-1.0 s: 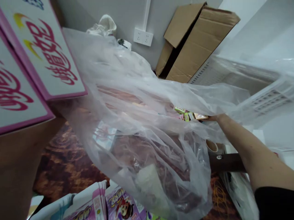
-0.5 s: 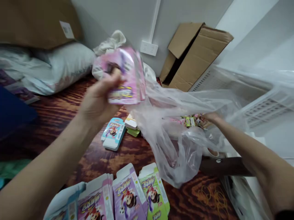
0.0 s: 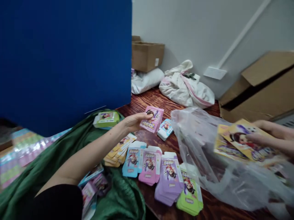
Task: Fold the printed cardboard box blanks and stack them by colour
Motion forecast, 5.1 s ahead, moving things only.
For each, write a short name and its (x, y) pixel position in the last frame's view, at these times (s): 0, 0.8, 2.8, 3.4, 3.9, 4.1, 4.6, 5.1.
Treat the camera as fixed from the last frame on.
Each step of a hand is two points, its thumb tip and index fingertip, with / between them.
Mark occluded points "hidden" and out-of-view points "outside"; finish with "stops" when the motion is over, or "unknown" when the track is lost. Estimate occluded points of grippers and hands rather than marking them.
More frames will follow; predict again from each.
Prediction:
bundle of pink box blanks: (152, 119) (113, 133) (199, 134) stops
bundle of yellow box blanks: (243, 142) (107, 120) (186, 125) stops
translucent plastic bag of blanks: (230, 162) (230, 162) hidden (268, 145) (227, 139) (227, 147) (213, 159) (213, 159)
left hand: (154, 117)/(153, 117) (77, 135)/(93, 132) unknown
right hand: (240, 133)/(237, 133) (66, 130)/(70, 121) unknown

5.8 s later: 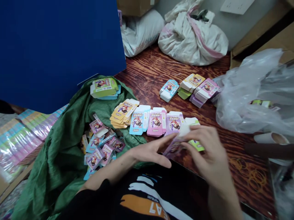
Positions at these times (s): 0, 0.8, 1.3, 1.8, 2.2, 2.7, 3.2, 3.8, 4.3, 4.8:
purple printed box blank: (175, 144) (159, 144) (161, 141) (156, 144) (154, 145) (149, 147) (149, 149) (97, 149) (95, 153) (95, 153)
left hand: (174, 165)/(181, 142) (160, 134)/(166, 139) (159, 142)/(159, 124) (157, 142)/(154, 127) (155, 145)/(156, 125) (153, 146)/(154, 126) (154, 147)/(158, 138) (98, 138)/(98, 131) (110, 129)/(109, 121) (124, 130)/(126, 123)
right hand: (184, 139)/(184, 140) (167, 132)/(163, 129) (169, 129)/(172, 128) (165, 133)/(164, 130) (161, 133)/(161, 132) (162, 138)/(159, 138) (161, 143)/(157, 139) (160, 140)/(156, 136) (194, 136)/(190, 130) unknown

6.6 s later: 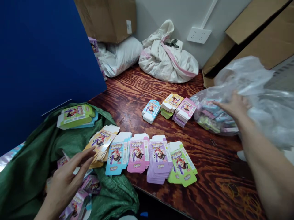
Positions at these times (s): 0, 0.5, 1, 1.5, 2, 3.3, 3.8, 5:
translucent plastic bag of blanks: hidden hidden (214, 102) (222, 125) stops
purple printed box blank: (159, 155) (159, 155) (159, 155) (156, 154) (153, 182) (145, 201) (141, 205) (104, 215)
left hand: (93, 162)/(95, 151) (97, 154)/(98, 148) (90, 158)/(94, 151) (131, 200)/(138, 194) (138, 218)/(142, 189) (136, 203)/(142, 185) (135, 205)/(139, 181) outside/(102, 191)

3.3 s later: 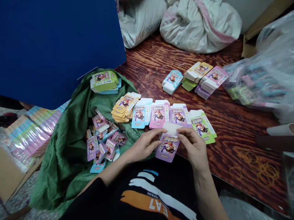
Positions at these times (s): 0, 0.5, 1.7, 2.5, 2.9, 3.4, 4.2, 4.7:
purple printed box blank: (168, 145) (164, 148) (136, 148) (108, 136) stops
left hand: (162, 141)/(167, 132) (161, 143)/(164, 129) (128, 145)/(135, 130) (164, 126)/(166, 115) (167, 125)/(166, 111) stops
right hand: (178, 134)/(177, 128) (169, 137)/(170, 136) (163, 139)/(158, 132) (171, 135)/(166, 132) (171, 123)/(172, 114) (171, 124)/(171, 115) (170, 123)/(172, 116) (195, 124)/(192, 119)

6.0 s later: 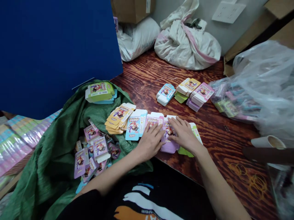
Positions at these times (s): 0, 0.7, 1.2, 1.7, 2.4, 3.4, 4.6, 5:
purple printed box blank: (170, 130) (171, 140) (166, 151) (166, 149) (162, 144) (165, 149) (161, 155) (156, 154)
left hand: (165, 142)/(165, 132) (174, 155)/(176, 132) (173, 156)/(176, 151) (170, 149)/(177, 147) (159, 137)/(169, 139) (162, 144)/(164, 132) (160, 150)/(161, 131) (158, 148)/(160, 131)
right hand: (168, 133)/(167, 120) (180, 133)/(180, 134) (183, 136)/(177, 138) (180, 136)/(173, 131) (174, 132)/(170, 122) (176, 135)/(179, 133) (167, 138)/(168, 141) (164, 142)/(162, 141)

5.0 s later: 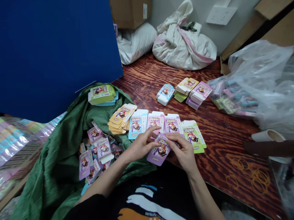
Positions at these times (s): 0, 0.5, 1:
purple printed box blank: (160, 150) (161, 153) (157, 155)
left hand: (161, 145)/(162, 129) (161, 145)/(164, 137) (158, 145)/(158, 138)
right hand: (167, 139)/(164, 138) (171, 139)/(167, 138) (184, 132)/(180, 133)

